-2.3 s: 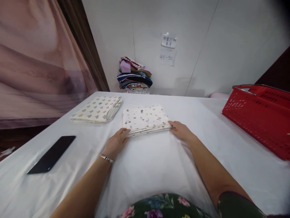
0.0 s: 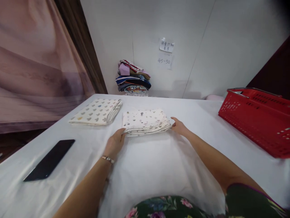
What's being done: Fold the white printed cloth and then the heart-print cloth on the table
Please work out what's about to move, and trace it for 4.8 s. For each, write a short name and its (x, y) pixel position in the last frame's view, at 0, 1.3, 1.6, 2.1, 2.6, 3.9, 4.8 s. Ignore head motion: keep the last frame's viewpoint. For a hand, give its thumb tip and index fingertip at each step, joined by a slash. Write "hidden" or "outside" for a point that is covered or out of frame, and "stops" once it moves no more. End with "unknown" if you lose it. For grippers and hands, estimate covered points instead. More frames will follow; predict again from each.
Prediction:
left hand: (125, 134)/(125, 130) (128, 139)/(130, 134) (128, 138)/(130, 132) (133, 139)/(133, 131) (140, 137)/(141, 132) (131, 134)/(131, 138) (139, 125)/(135, 120)
right hand: (170, 129)/(170, 119) (173, 131)/(166, 127) (173, 130)/(167, 127) (171, 134)/(166, 126) (167, 132)/(163, 130) (157, 132)/(155, 127) (154, 120)/(155, 115)

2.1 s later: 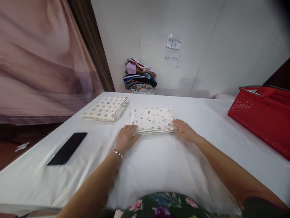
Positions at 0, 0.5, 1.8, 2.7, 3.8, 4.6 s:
left hand: (139, 135)/(139, 127) (145, 133)/(146, 128) (137, 130)/(137, 134) (144, 121)/(141, 116) (141, 132)/(141, 130) (140, 132)/(141, 130)
right hand: (176, 132)/(171, 123) (172, 129)/(168, 127) (162, 129)/(160, 124) (159, 117)/(160, 113) (177, 123)/(179, 128) (173, 126)/(175, 128)

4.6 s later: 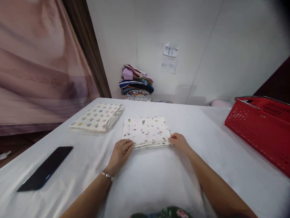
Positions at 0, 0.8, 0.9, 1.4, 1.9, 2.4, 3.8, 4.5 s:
left hand: (133, 146)/(134, 144) (123, 143)/(123, 144) (124, 144)/(123, 144) (126, 143)/(124, 137) (125, 153)/(125, 145) (124, 152)/(125, 145) (122, 148)/(123, 147) (126, 149)/(126, 144)
right hand: (169, 138)/(171, 140) (172, 139)/(173, 141) (173, 140)/(173, 142) (172, 140)/(173, 141) (172, 141)/(171, 137) (172, 144)/(170, 139) stops

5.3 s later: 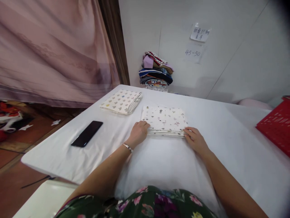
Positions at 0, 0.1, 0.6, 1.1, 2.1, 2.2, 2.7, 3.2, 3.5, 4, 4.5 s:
left hand: (145, 130)/(150, 128) (144, 130)/(148, 128) (143, 131)/(145, 133) (148, 132)/(148, 129) (149, 130)/(151, 129) (149, 131)/(151, 130) (158, 129)/(158, 130) (159, 128)/(158, 130) stops
right hand: (186, 135)/(182, 131) (186, 135)/(182, 131) (186, 135)/(183, 130) (186, 134)/(183, 131) (187, 133)/(182, 132) (186, 134)/(182, 132) (177, 130)/(174, 130) (178, 130)/(176, 132) (178, 131)/(174, 130) (177, 132)/(174, 131) (179, 130)/(176, 131)

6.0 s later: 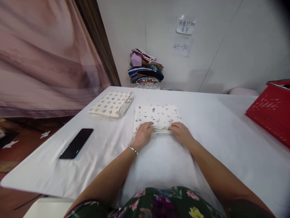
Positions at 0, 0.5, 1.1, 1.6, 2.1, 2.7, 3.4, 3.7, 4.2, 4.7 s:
left hand: (149, 131)/(154, 131) (153, 130)/(155, 131) (153, 129)/(154, 130) (153, 128)/(154, 129) (153, 129)/(154, 129) (150, 129)/(155, 129) (155, 130)/(157, 128) stops
right hand: (175, 129)/(169, 131) (172, 130)/(168, 130) (173, 129)/(169, 130) (170, 130)/(168, 130) (173, 129)/(170, 130) (173, 129)/(169, 129) (173, 130)/(167, 130) (172, 130)/(167, 130) (169, 131)/(167, 129) (170, 129)/(167, 127)

